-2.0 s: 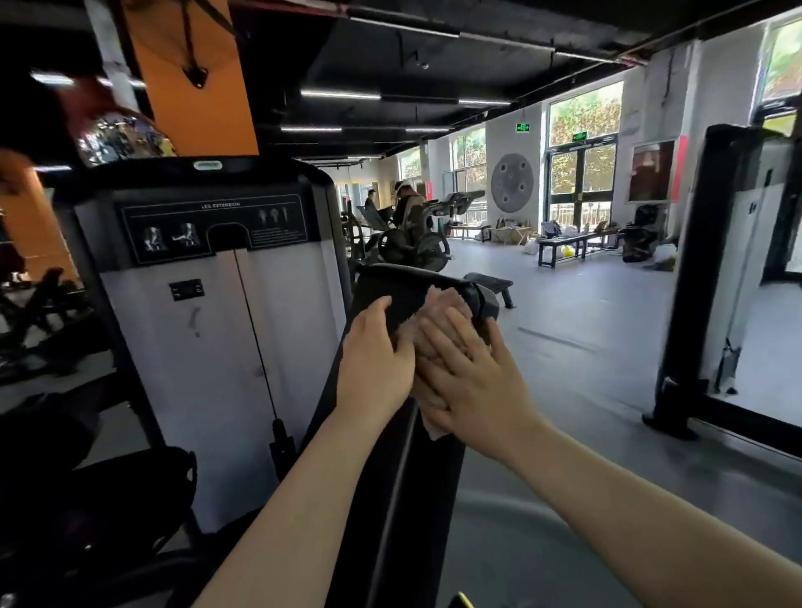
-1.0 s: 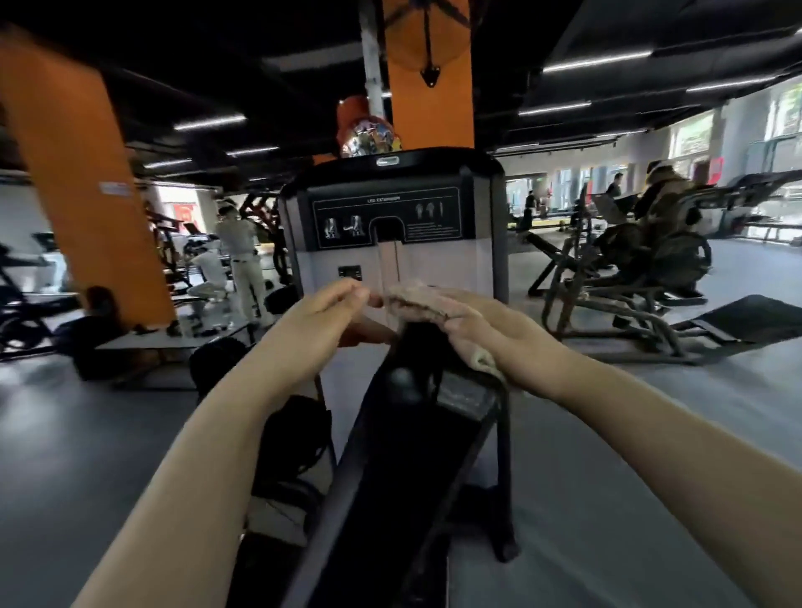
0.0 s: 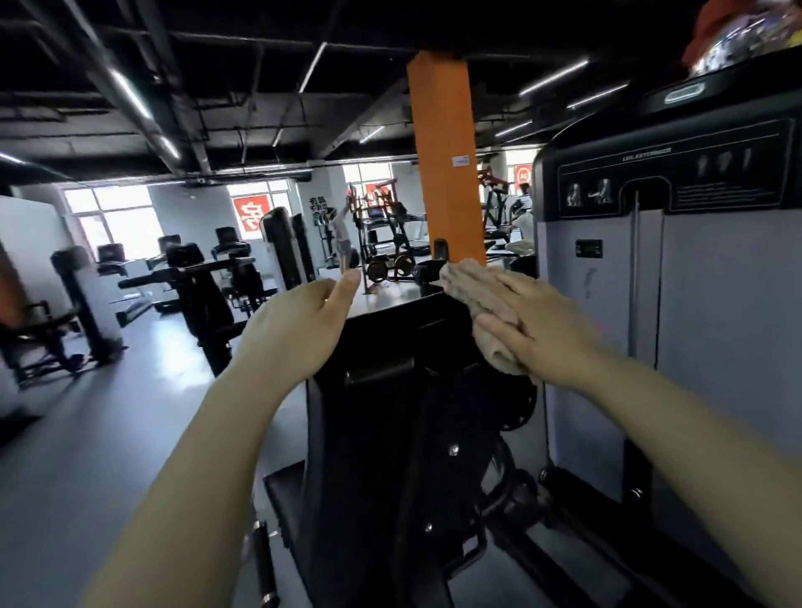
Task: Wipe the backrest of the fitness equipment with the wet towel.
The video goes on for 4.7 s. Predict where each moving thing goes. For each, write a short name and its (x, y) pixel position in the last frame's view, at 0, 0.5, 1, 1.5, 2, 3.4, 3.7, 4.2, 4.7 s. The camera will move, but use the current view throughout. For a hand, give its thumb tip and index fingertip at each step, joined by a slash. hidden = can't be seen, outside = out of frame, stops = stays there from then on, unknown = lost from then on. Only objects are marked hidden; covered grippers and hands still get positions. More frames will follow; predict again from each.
beige towel: (482, 311) (445, 323) (535, 320) (503, 306) (479, 363) (478, 324) (464, 419) (436, 383) (464, 447)
left hand: (355, 262)/(349, 303) (406, 286)/(381, 273) (527, 315)/(491, 287) (512, 299)/(482, 295) (515, 301)/(476, 309) (529, 332)/(522, 316) (502, 362)/(491, 347) (496, 360)/(482, 353) (482, 416)/(465, 414)
right hand: (475, 310)/(463, 267) (464, 335)/(411, 301) (531, 300)/(509, 270) (508, 275)/(458, 280) (464, 326)/(440, 338) (501, 313)/(451, 320) (454, 394)/(427, 405) (460, 394)/(431, 392) (457, 427)/(435, 442)

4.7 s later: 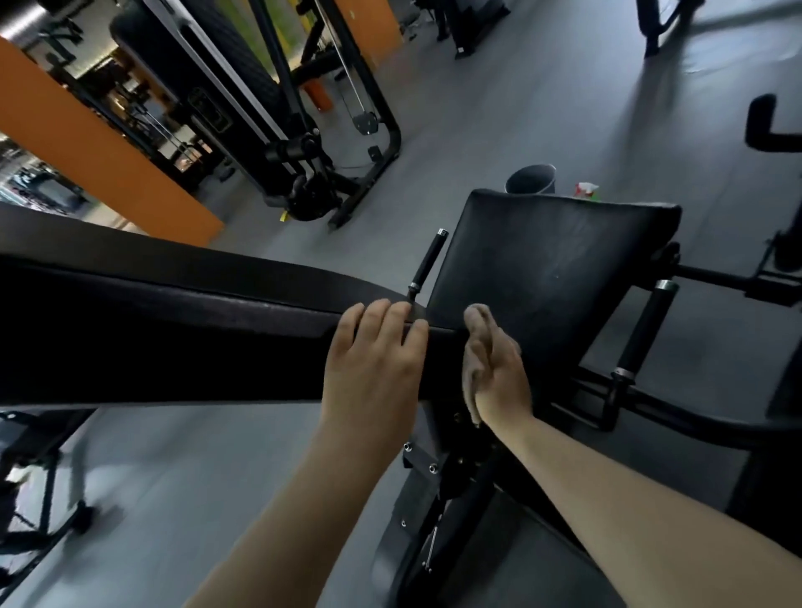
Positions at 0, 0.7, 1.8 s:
beige towel: (475, 357) (493, 356) (523, 357)
left hand: (398, 364)/(407, 334) (406, 355)/(394, 336) (452, 368)/(441, 348)
right hand: (471, 330)/(472, 314) (496, 334)/(489, 319) (499, 334)/(501, 341)

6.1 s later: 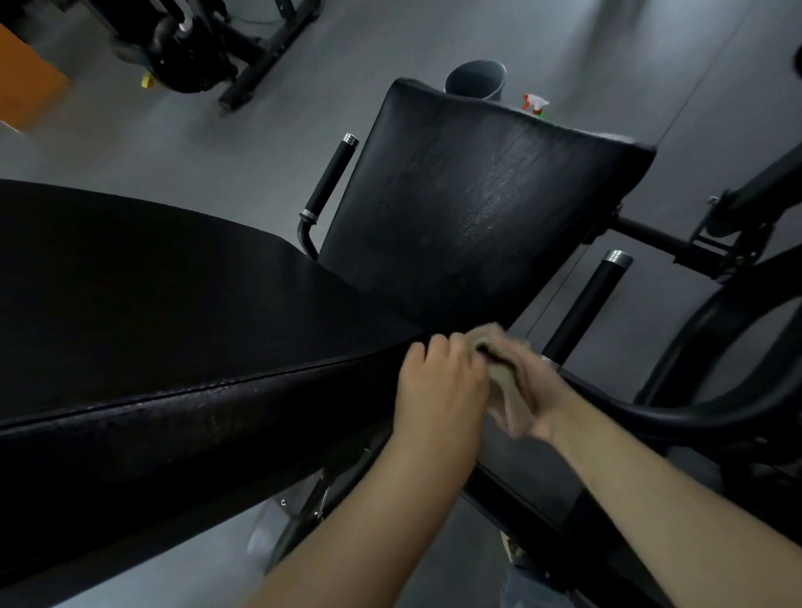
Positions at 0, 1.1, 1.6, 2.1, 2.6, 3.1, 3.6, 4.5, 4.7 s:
beige towel: (504, 379) (510, 256) (515, 313) (471, 371) (441, 411) (426, 388) (418, 349) (434, 340) (437, 338)
left hand: (470, 382)/(476, 349) (468, 321)/(445, 288) (456, 348)/(421, 331) (434, 389)/(431, 377) (372, 445)/(369, 405) (344, 450)/(334, 410) (347, 404)/(283, 388) (338, 401)/(276, 389) (338, 401)/(276, 388)
right hand: (483, 332)/(463, 342) (511, 261)/(507, 220) (507, 300)/(526, 309) (450, 361)/(460, 369) (416, 421)/(444, 394) (439, 400)/(415, 379) (398, 360)/(391, 325) unknown

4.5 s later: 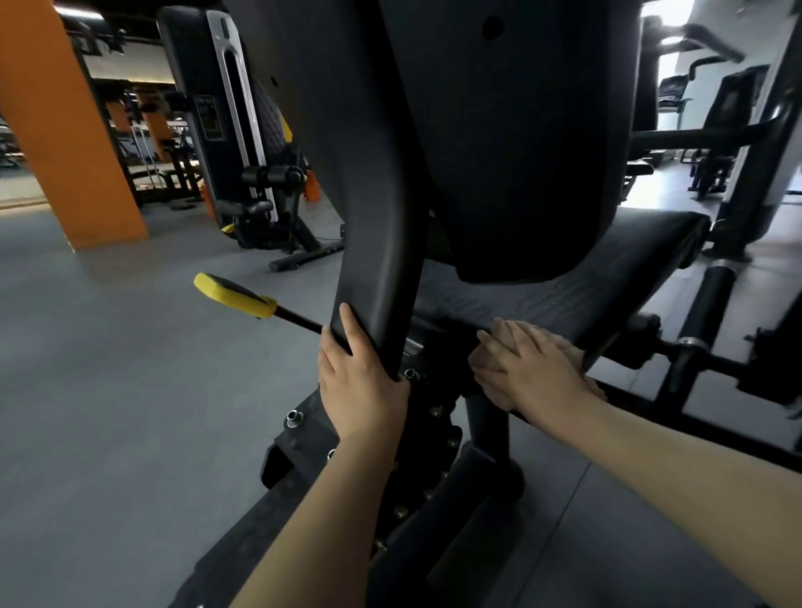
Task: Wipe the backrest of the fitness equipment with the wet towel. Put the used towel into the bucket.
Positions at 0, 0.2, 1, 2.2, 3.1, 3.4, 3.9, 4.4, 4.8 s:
beige towel: (518, 351) (521, 353) (556, 378) (627, 157) hidden hidden hidden hidden outside
left hand: (398, 373)/(337, 305) (396, 374)/(338, 304) (399, 375)/(339, 302) (402, 339)/(347, 303) unknown

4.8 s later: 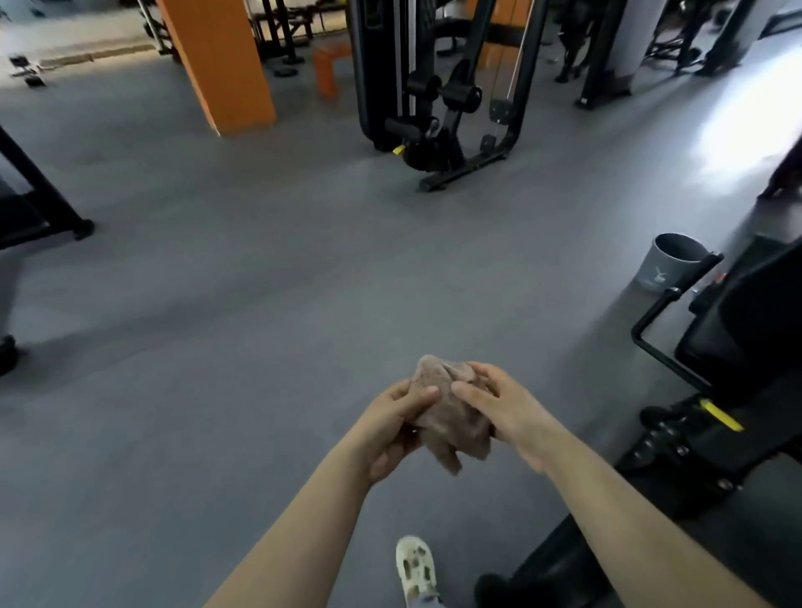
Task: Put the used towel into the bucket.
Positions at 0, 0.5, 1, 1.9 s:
beige towel: (447, 409) (483, 223) (538, 144) (693, 148)
left hand: (443, 395)/(449, 389) (476, 220)/(480, 216) (539, 135)/(544, 134) (663, 147)/(667, 143)
right hand: (446, 384)/(457, 362) (488, 239)/(490, 217) (552, 150)/(541, 140) (716, 157)/(712, 152)

